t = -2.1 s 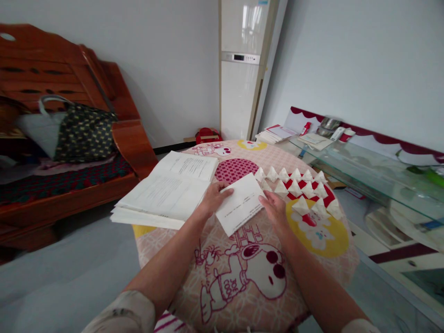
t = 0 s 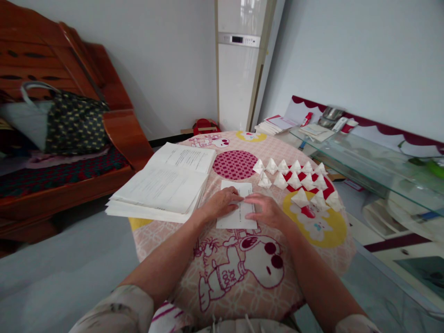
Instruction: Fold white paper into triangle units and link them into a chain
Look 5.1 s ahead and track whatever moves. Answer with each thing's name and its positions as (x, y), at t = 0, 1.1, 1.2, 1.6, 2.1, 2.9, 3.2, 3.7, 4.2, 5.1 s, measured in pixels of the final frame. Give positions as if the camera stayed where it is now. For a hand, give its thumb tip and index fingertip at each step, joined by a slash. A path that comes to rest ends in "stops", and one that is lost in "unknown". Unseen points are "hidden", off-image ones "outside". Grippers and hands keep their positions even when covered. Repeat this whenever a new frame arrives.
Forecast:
small white printed paper sheet: (237, 204) (236, 196) stops
right hand: (246, 216)/(243, 203) (251, 210)/(243, 209) (252, 208)/(243, 207) (253, 203)/(246, 201) (255, 204)/(254, 207) (253, 199)/(249, 195) stops

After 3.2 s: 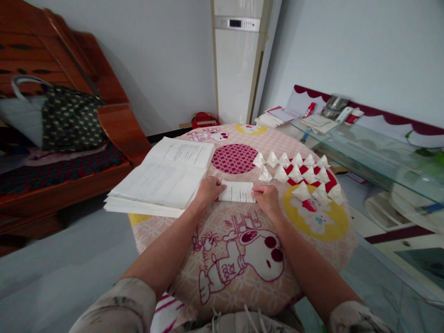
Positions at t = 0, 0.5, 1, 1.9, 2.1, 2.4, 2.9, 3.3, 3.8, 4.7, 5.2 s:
left hand: (223, 186)/(221, 190) (224, 186)/(220, 191) (224, 186)/(220, 192) (223, 185)/(230, 185) (225, 186)/(234, 186) (234, 194)/(240, 190) (232, 197)/(241, 192) (230, 200)/(241, 192) (231, 199)/(241, 191) (234, 201)/(240, 189) (218, 200)/(232, 188)
right hand: (253, 193)/(250, 190) (253, 194)/(249, 190) (254, 194)/(249, 190) (253, 193)/(250, 189) (253, 193)/(249, 189) (252, 192)/(249, 190) (250, 189)/(245, 187) (242, 199)/(237, 200) (249, 201)/(245, 202) (241, 200)/(240, 197) (240, 201)/(240, 198)

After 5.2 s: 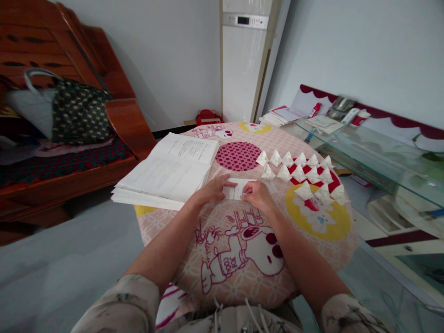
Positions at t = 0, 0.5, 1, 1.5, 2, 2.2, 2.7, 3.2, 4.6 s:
small white printed paper sheet: (237, 189) (239, 188) (240, 188) (237, 184) (238, 186) (236, 197) (240, 200) stops
left hand: (221, 196)/(235, 185) (231, 188)/(237, 177) (232, 189)/(236, 177) (232, 176)/(229, 175) (234, 176)/(233, 170) (238, 181)/(238, 181) (244, 185)/(243, 187) (248, 186)/(245, 190) (247, 181)/(245, 188)
right hand: (242, 198)/(243, 195) (245, 196)/(245, 193) (259, 186)/(257, 184) (252, 186)/(255, 191) (254, 183)/(256, 190) (251, 189)/(256, 196) (252, 185)/(251, 182) (253, 184)/(254, 186) (252, 184)/(254, 185)

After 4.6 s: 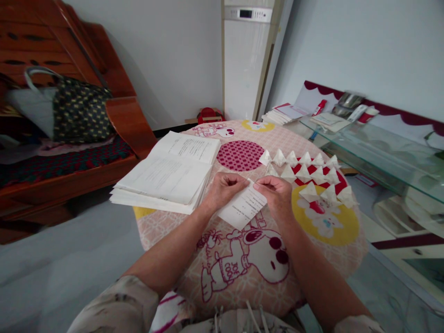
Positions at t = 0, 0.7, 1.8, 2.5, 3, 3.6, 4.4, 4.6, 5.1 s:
small white printed paper sheet: (243, 204) (238, 198) (237, 193) (239, 191) (247, 207) (244, 217) (238, 209) (235, 205) (231, 196)
left hand: (250, 183)/(248, 189) (243, 177)/(241, 182) (236, 169)/(234, 175) (235, 169)/(234, 176) (248, 175)/(247, 177) (247, 186)/(240, 193) (237, 180)/(230, 185) (233, 179)/(228, 184) (227, 177)/(222, 178)
right hand: (254, 185)/(257, 187) (253, 187)/(255, 189) (257, 183)/(257, 185) (261, 181)/(259, 183) (258, 186)/(261, 192) (250, 193)/(253, 199) (247, 197)/(248, 202) (249, 198)/(251, 203) (257, 198)/(258, 203)

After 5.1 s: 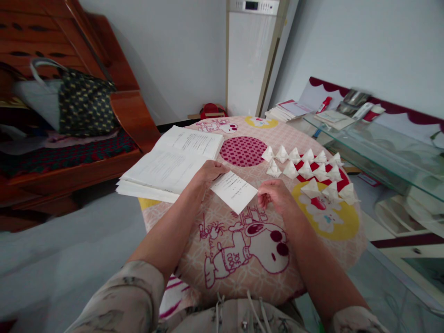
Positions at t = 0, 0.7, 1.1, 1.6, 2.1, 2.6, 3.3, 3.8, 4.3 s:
small white printed paper sheet: (234, 191) (246, 198) (249, 204) (238, 179) (257, 181) (257, 182) (255, 185) (253, 183) (252, 171)
left hand: (229, 171)/(224, 172) (244, 175)/(240, 180) (247, 181)/(241, 182) (228, 164)/(226, 167) (239, 168)/(241, 168) (241, 171)/(242, 170) (241, 173)/(241, 172) (241, 173)/(238, 174) (238, 173)/(232, 179)
right hand: (259, 192)/(260, 197) (253, 186)/(253, 189) (253, 186)/(255, 191) (264, 177)/(261, 183) (264, 177)/(262, 179) (264, 178)/(262, 180) (263, 179)/(262, 181) (264, 174)/(262, 180) (263, 182)/(265, 175)

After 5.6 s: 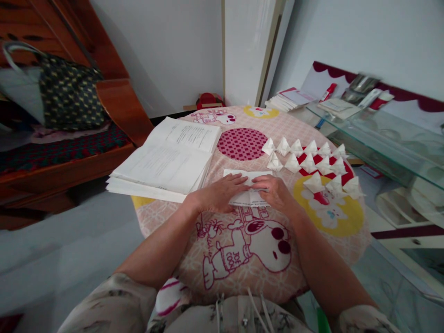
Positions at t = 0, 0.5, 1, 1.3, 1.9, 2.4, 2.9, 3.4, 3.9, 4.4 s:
left hand: (232, 211)/(252, 189) (225, 197)/(243, 195) (226, 192)/(239, 191) (237, 196)/(240, 198) (241, 190)/(240, 188) (241, 189)/(239, 186) (241, 189)/(239, 186) stops
right hand: (261, 192)/(249, 189) (255, 194)/(243, 195) (246, 201)/(242, 194) (254, 197)/(243, 203) (256, 202)/(253, 206) (257, 203)/(253, 207) (252, 201)/(252, 204) (247, 204)/(253, 207) (247, 204)/(253, 206) (248, 203)/(245, 190)

